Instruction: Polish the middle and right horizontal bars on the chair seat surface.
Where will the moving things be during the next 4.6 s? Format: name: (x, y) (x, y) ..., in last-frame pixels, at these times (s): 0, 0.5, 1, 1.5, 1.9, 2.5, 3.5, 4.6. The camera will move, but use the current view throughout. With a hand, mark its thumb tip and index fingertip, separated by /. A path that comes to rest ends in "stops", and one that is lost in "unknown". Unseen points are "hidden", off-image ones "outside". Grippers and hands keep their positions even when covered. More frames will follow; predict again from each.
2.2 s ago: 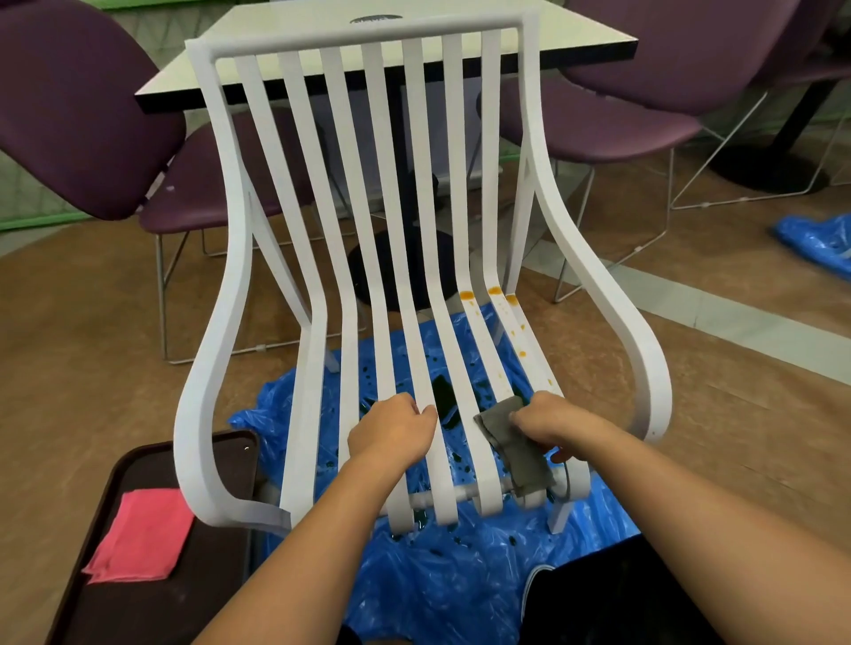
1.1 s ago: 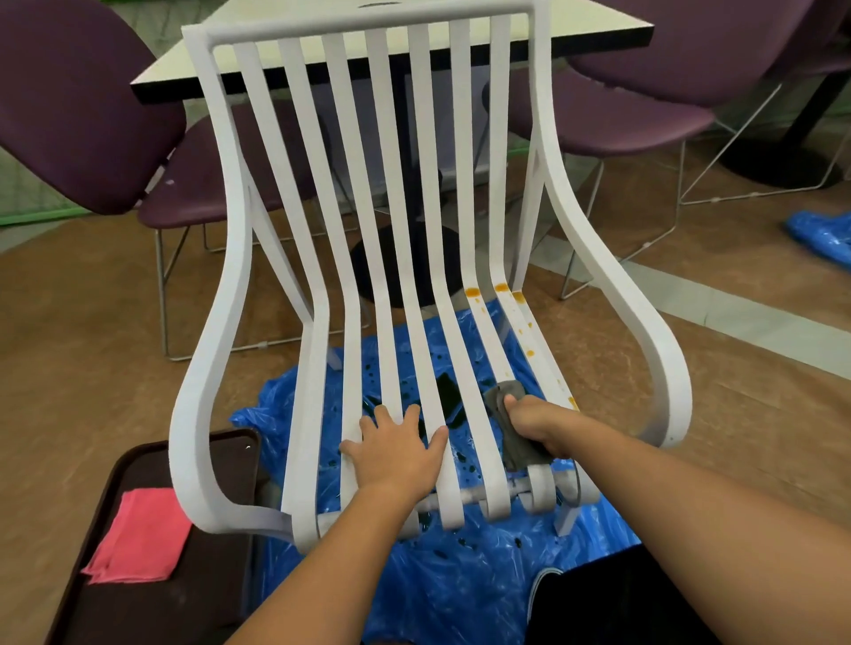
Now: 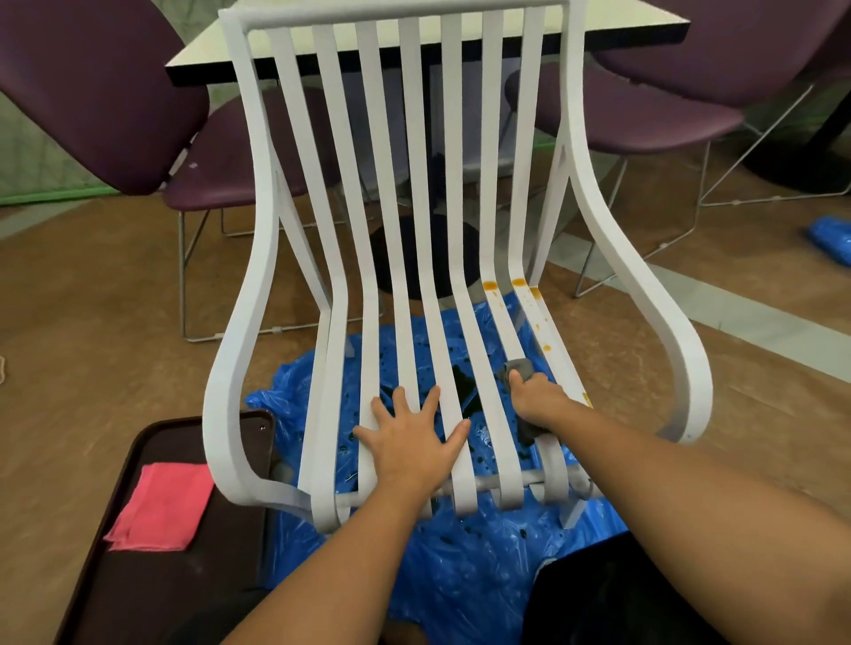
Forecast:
grey-green cleaning cloth: (523, 387) (517, 371) (512, 360) (507, 343) (495, 310) (486, 282) (488, 284) (503, 334)
right hand: (515, 370)/(535, 384) (511, 367)/(534, 371) (507, 357)/(523, 365) (501, 344)/(518, 348) (492, 313)/(508, 315) (482, 285)/(495, 286) (490, 287)/(501, 285) (498, 336)/(518, 337)

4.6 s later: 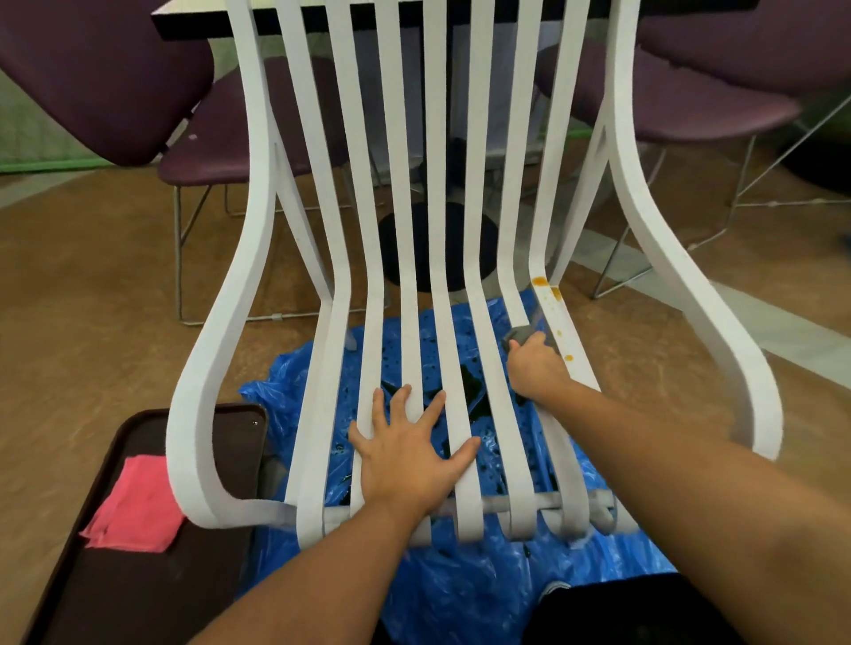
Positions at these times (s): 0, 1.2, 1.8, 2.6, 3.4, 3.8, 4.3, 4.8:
grey-green cleaning cloth: (520, 339) (567, 484) (538, 387) (507, 278) (507, 287) (503, 272) (519, 329) (544, 409)
left hand: (478, 435)/(440, 387) (478, 440)/(441, 391) (479, 438)/(441, 389) (479, 436)/(443, 383) (480, 436)/(443, 385) (480, 436)/(444, 384) (479, 437)/(440, 388) (479, 440)/(441, 428)
right hand: (515, 342)/(536, 344) (572, 484)/(567, 507) (537, 382)/(551, 397) (500, 280)/(519, 285) (502, 291)/(519, 297) (496, 272)/(518, 279) (512, 332)/(533, 338) (539, 412)/(559, 420)

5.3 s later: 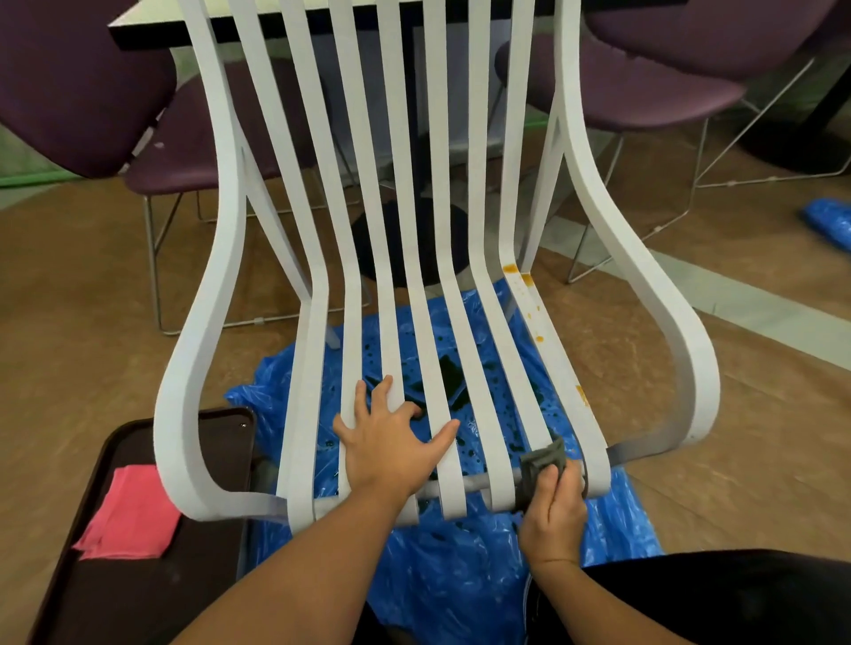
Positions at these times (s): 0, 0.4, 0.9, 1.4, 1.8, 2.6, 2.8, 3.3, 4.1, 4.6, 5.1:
grey-green cleaning cloth: (541, 467) (542, 469) (522, 410) (489, 308) (475, 263) (497, 327) (504, 349) (574, 397) (580, 428) (579, 451) (586, 458)
right hand: (552, 466)/(544, 473) (552, 468)/(544, 482) (536, 401)/(537, 426) (492, 303)/(503, 314) (464, 272)/(483, 266) (508, 357)/(511, 335) (515, 366)/(513, 354) (560, 371)/(558, 372) (569, 417)/(566, 407) (564, 426)/(577, 419) (564, 426)/(573, 438)

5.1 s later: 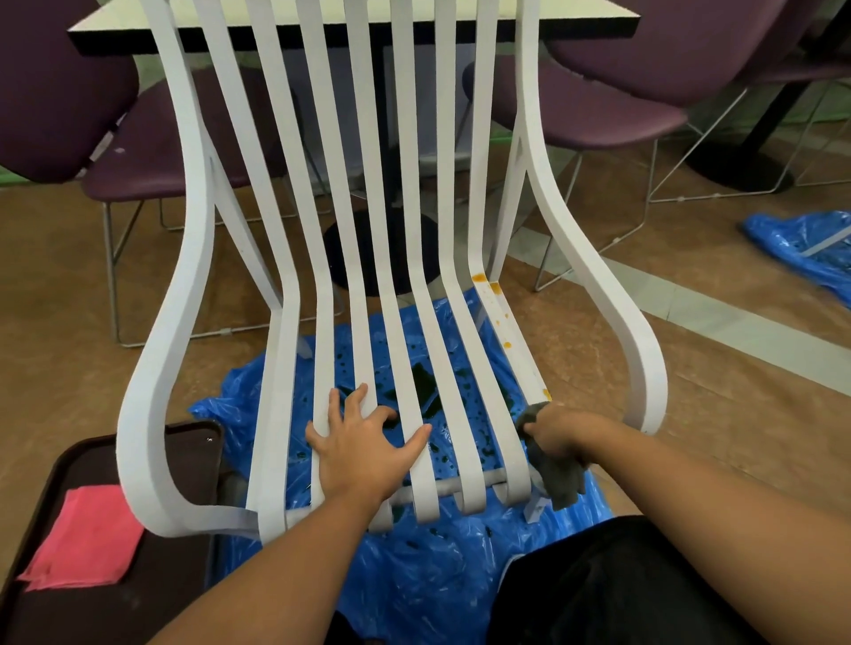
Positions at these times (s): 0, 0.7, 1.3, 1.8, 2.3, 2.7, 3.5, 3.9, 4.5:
grey-green cleaning cloth: (552, 456) (541, 434) (516, 378) (513, 360) (511, 356) (496, 322) (489, 310) (499, 328) (482, 290)
left hand: (428, 425)/(398, 423) (427, 426)/(398, 422) (428, 425)/(399, 423) (427, 425)/(398, 421) (426, 422)/(399, 383) stops
right hand: (530, 427)/(540, 438) (521, 391)/(529, 410) (517, 392)/(543, 376) (509, 370)/(529, 375) (511, 376)/(528, 369) (493, 338)/(507, 334) (485, 317)/(501, 322) (494, 332)/(511, 343) (480, 301)/(495, 308)

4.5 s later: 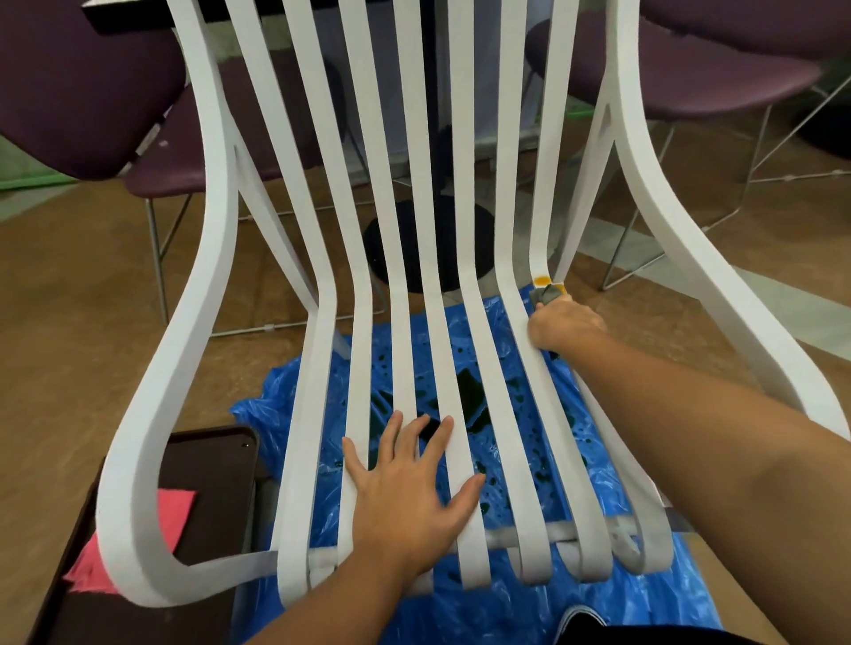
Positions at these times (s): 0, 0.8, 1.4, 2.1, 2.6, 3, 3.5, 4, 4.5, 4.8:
grey-green cleaning cloth: (547, 297) (538, 277) (538, 259) (543, 279) (579, 359) (572, 355) (594, 406) (585, 386) (547, 302) (536, 276)
right hand: (544, 311)/(562, 318) (526, 293)/(546, 293) (525, 236)/(546, 241) (550, 284)/(547, 287) (578, 380)/(592, 383) (561, 365)/(586, 358) (589, 419)/(606, 422) (589, 399)/(600, 397) (542, 316)/(558, 309) (523, 289)/(542, 283)

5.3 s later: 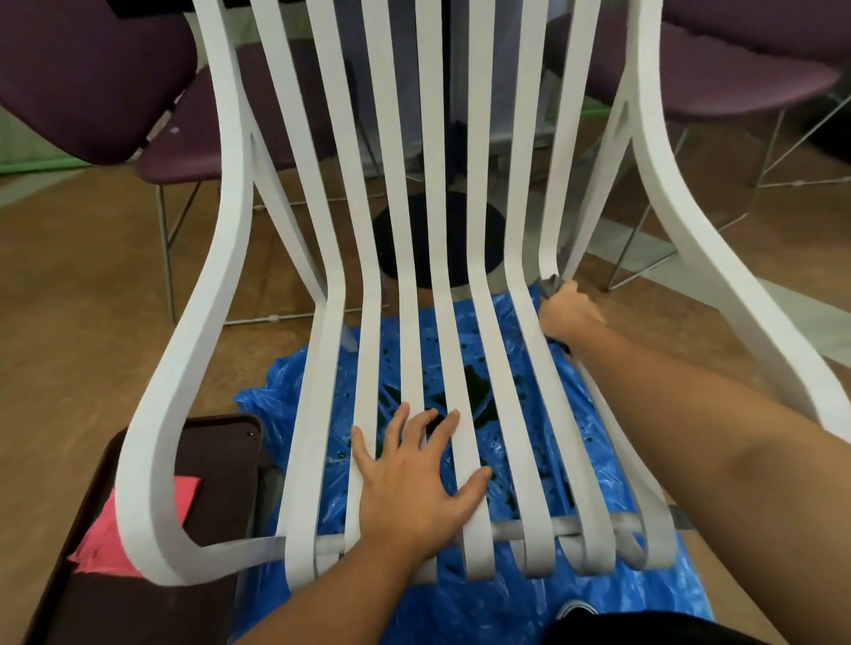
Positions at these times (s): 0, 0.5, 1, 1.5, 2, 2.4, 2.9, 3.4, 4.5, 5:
grey-green cleaning cloth: (551, 287) (599, 396) (614, 437) (573, 338) (544, 273) (548, 278) (596, 390) (631, 476) (557, 303) (546, 277)
right hand: (550, 306)/(568, 293) (596, 411)/(611, 411) (600, 440)/(616, 453) (564, 339)/(583, 350) (536, 276)/(556, 284) (539, 283)/(561, 287) (589, 395)/(608, 404) (621, 485)/(633, 484) (549, 309)/(568, 314) (539, 281)/(558, 289)

